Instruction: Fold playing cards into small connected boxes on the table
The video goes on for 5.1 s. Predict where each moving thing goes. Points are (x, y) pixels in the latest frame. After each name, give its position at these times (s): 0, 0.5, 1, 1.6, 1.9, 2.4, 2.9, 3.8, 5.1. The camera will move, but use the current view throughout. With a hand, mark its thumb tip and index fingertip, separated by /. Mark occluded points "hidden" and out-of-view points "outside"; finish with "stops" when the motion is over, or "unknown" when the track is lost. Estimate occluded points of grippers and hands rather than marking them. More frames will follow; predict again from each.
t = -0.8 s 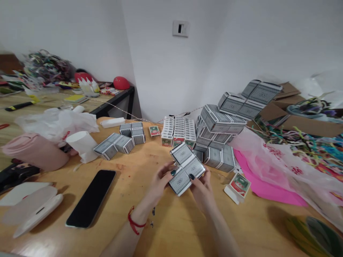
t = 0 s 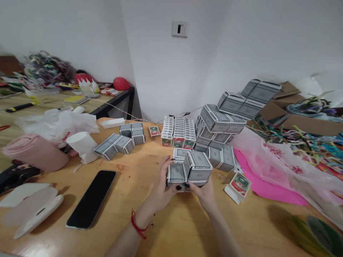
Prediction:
L-shaped unit of folded card boxes: (190, 171) (191, 172) (190, 173) (188, 176) (187, 178) (184, 174) (175, 208) (178, 206) (176, 188)
left hand: (179, 185)/(174, 163) (177, 185)/(177, 166) (175, 179)/(177, 169) (174, 174)/(177, 175) (176, 175)/(178, 177) (171, 171)/(166, 159) (174, 172)/(178, 174) (178, 174)/(180, 175) (178, 176)/(173, 171)
right hand: (187, 182)/(198, 164) (187, 183)/(190, 166) (185, 179)/(189, 165) (185, 178)/(188, 168) (189, 174)/(191, 167) (193, 173)/(192, 164) (183, 183)/(179, 174) (182, 178)/(177, 176) (187, 177)/(188, 169)

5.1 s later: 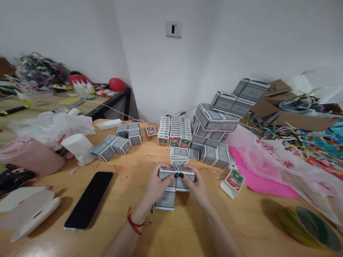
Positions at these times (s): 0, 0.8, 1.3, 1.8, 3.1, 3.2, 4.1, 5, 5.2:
L-shaped unit of folded card boxes: (173, 186) (173, 189) (171, 172) (177, 181) (172, 184) (173, 183) (179, 183) (176, 182) (175, 183)
left hand: (174, 174)/(170, 169) (172, 172)/(172, 171) (158, 161)/(159, 156) (170, 170)/(172, 164) (164, 172)/(161, 161) (165, 174)/(158, 159) (163, 170)/(159, 159) (157, 164)/(158, 159) (159, 167)/(159, 159)
right hand: (183, 175)/(184, 167) (186, 172)/(184, 171) (189, 171)/(185, 163) (184, 171)/(180, 168) (184, 173)/(181, 168) (186, 172)/(183, 169) (191, 174)/(199, 165) (195, 170)/(193, 171) (192, 170)/(189, 165)

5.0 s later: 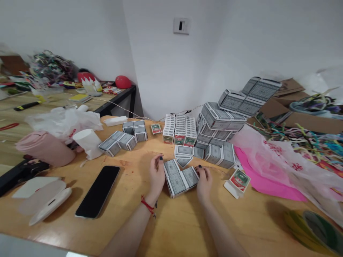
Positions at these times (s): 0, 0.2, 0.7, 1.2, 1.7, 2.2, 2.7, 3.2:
left hand: (162, 160)/(162, 156) (163, 163)/(163, 156) (173, 170)/(170, 159) (175, 172)/(168, 156) (176, 170)/(169, 154) stops
right hand: (199, 168)/(197, 169) (196, 168)/(193, 163) (187, 171)/(186, 171) (189, 170)/(187, 166) (185, 171)/(185, 170) (185, 171)/(183, 169) (186, 172)/(184, 169) (186, 171)/(186, 169)

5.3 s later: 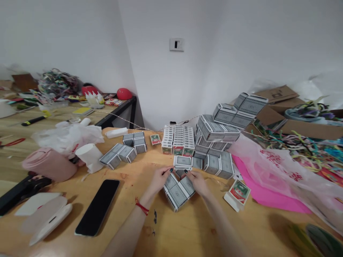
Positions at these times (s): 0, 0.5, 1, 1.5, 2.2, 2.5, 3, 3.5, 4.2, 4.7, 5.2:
L-shaped unit of folded card boxes: (178, 191) (178, 191) (178, 191) (177, 191) (176, 185) (176, 185) (176, 183) (177, 190) (178, 189) (176, 190) (175, 189)
left hand: (172, 171)/(176, 168) (164, 178)/(165, 170) (165, 176)/(168, 171) (171, 171)/(172, 172) (176, 208)/(181, 195) (177, 209)/(181, 191) (177, 209)/(180, 189) (177, 208)/(174, 186) (161, 177)/(163, 171) (166, 172)/(168, 173) (156, 176)/(160, 172)
right hand: (186, 172)/(184, 179) (194, 178)/(189, 175) (191, 177)/(187, 174) (188, 174)/(183, 174) (185, 198)/(180, 187) (182, 197)/(179, 185) (183, 199)/(179, 185) (185, 195)/(188, 178) (178, 200)/(198, 185) unknown

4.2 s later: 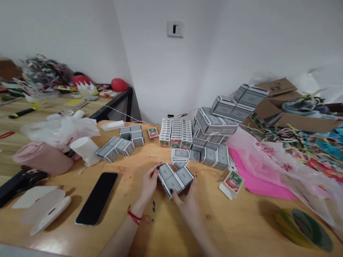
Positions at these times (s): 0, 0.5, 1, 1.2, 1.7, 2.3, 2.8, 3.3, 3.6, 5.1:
L-shaped unit of folded card boxes: (175, 181) (174, 182) (172, 181) (172, 181) (172, 184) (171, 182) (173, 181) (173, 179) (174, 183) (135, 154)
left hand: (159, 169)/(161, 164) (164, 165)/(165, 166) (154, 169)/(157, 165) (154, 172)/(156, 166) (159, 184)/(155, 174) (161, 188)/(156, 176) (169, 180)/(170, 166) (171, 183)/(173, 167) (173, 203)/(176, 179) (167, 179)/(174, 174)

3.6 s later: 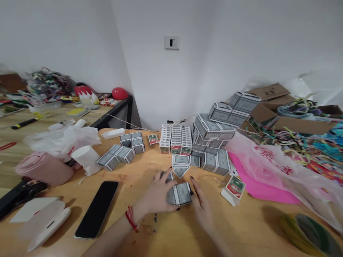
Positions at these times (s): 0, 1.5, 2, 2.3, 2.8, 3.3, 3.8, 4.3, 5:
L-shaped unit of folded card boxes: (176, 191) (136, 162) stops
playing card with face figure: (181, 159) (181, 159) (181, 159) (178, 160) (179, 161) (202, 166) (197, 168) stops
left hand: (175, 212)/(177, 186) (168, 186)/(175, 181) unknown
right hand: (194, 196)/(192, 181) (188, 191)/(183, 192) (187, 168)/(180, 162) (182, 166)/(177, 157) (181, 165)/(178, 165) (205, 166)/(202, 164) (201, 166)/(198, 166) (199, 166)/(196, 166) (199, 167)/(199, 162)

